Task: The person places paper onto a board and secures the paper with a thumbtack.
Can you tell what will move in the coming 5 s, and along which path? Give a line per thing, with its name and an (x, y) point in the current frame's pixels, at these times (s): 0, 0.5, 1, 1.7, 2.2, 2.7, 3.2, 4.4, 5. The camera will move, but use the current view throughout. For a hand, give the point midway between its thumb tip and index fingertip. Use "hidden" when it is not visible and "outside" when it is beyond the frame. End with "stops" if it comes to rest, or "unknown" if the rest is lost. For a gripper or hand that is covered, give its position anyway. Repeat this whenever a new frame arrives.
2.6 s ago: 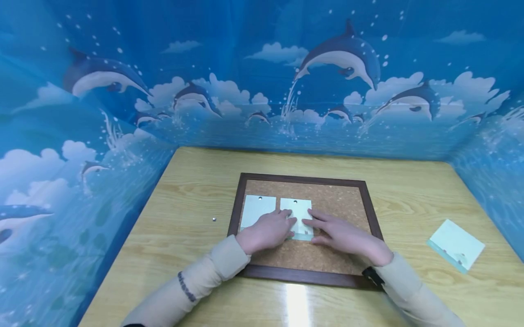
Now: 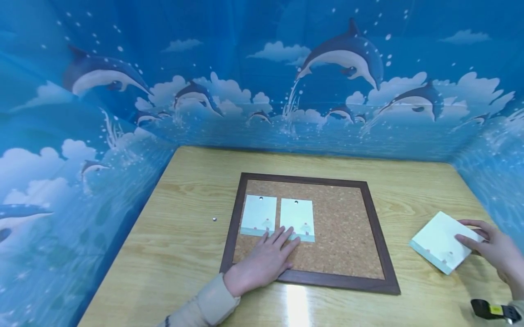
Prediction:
pale green illustrated note paper: (445, 243) (400, 220) (342, 233) (339, 220) (343, 223) stops
left hand: (296, 252) (311, 240) (329, 219) (325, 204) (330, 208) (328, 220) (334, 234) stops
right hand: (461, 228) (410, 201) (346, 209) (358, 205) (343, 227) stops

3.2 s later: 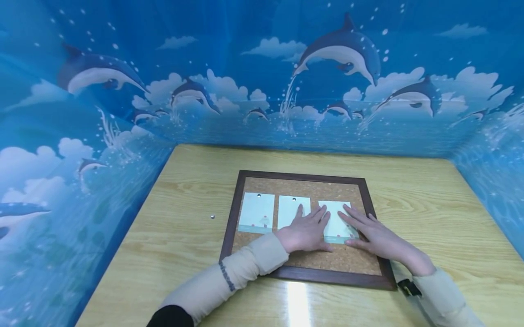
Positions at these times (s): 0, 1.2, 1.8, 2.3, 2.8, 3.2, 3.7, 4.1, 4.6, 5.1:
left hand: (332, 231) (334, 230) (334, 228) (335, 230) (336, 230) (336, 230) (326, 238) (251, 199) (215, 217) (213, 214)
right hand: (341, 227) (340, 229) (341, 228) (349, 205) (349, 206) (341, 218) (339, 227) (334, 231) stops

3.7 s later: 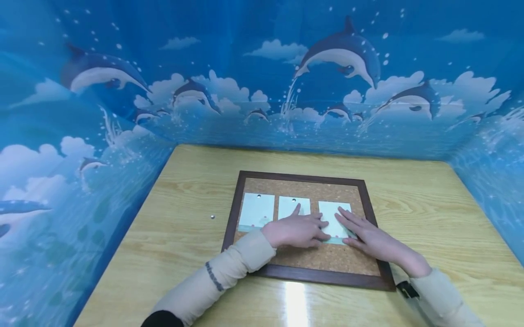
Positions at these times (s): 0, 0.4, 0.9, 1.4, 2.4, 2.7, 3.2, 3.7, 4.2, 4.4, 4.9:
small metal thumbtack: (212, 216) (212, 216) (212, 216) (213, 216) (265, 217) (263, 217) (261, 217) (269, 211) (308, 200) (322, 200) (337, 198)
left hand: (325, 239) (252, 199) (215, 217) (213, 214) (263, 217) (262, 218) (259, 220) (268, 213) (306, 204) (319, 202) (337, 198)

